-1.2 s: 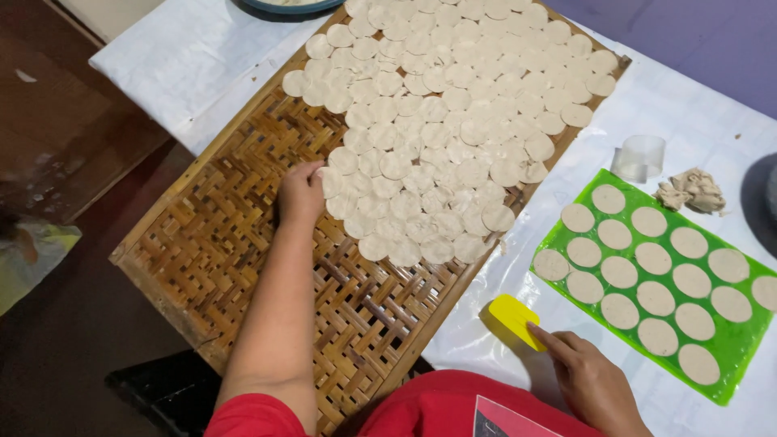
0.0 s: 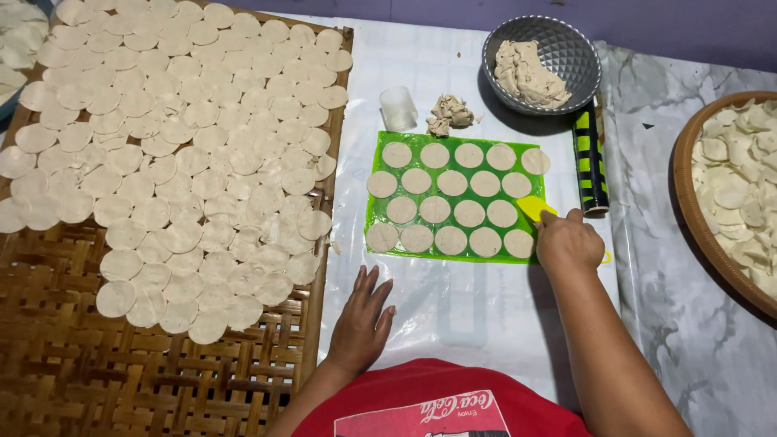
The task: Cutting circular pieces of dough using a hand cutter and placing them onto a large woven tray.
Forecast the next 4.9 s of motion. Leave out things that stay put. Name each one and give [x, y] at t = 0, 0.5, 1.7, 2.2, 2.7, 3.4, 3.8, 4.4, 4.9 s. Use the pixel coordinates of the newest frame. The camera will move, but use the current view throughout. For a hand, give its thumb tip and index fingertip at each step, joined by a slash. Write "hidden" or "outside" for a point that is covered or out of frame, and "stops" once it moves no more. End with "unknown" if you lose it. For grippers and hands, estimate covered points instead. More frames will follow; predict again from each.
yellow plastic spatula: [538, 211] [535, 196] [391, 281] [410, 277] [410, 274] [450, 242] [531, 220] [522, 229] [516, 212]
round dough disc: [516, 185] [516, 182] [159, 288] [59, 287] [65, 286] stops
left hand: [391, 309]/[389, 281] [387, 307]/[387, 283] [176, 283]/[179, 276] [67, 282]/[59, 278] [72, 279]/[70, 275] [60, 294]/[21, 288] [72, 298]/[35, 293] [287, 268]/[268, 246] [331, 265]/[321, 241]
right hand: [539, 226]/[544, 217] [534, 218]/[539, 204] [416, 300]/[404, 279] [433, 298]/[424, 277] [430, 294]/[422, 273] [467, 269]/[464, 248] [536, 241]/[541, 228] [527, 248]/[531, 236] [520, 240]/[524, 222]

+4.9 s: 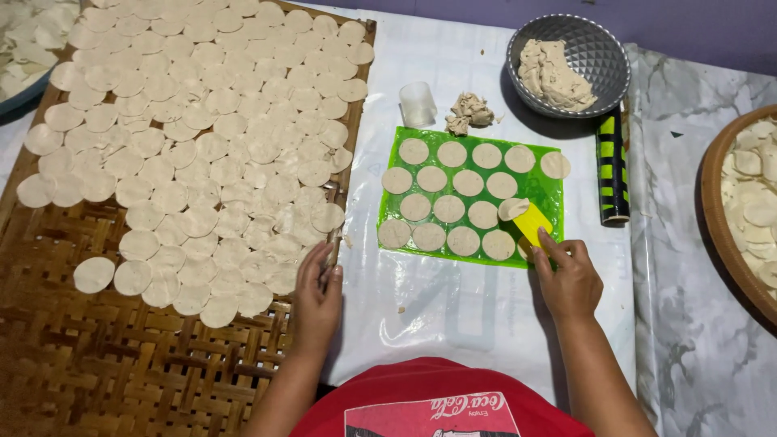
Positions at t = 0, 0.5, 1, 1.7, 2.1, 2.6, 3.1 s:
yellow plastic spatula: [533, 223] [411, 259] [425, 258] [437, 264] [436, 264] [470, 242] [571, 206]
round dough disc: [512, 209] [388, 251] [185, 260] [89, 258] [86, 254] [73, 269] [73, 269]
left hand: [339, 270]/[331, 244] [372, 244]/[384, 246] [190, 258]/[189, 252] [59, 259]/[63, 255] [60, 257]/[59, 252] [116, 248]/[79, 244] [384, 288]/[384, 259]
right hand: [535, 252]/[541, 234] [432, 284]/[421, 262] [447, 281]/[439, 258] [457, 287]/[449, 265] [457, 290]/[448, 267] [462, 265]/[463, 249] [579, 229]/[575, 211]

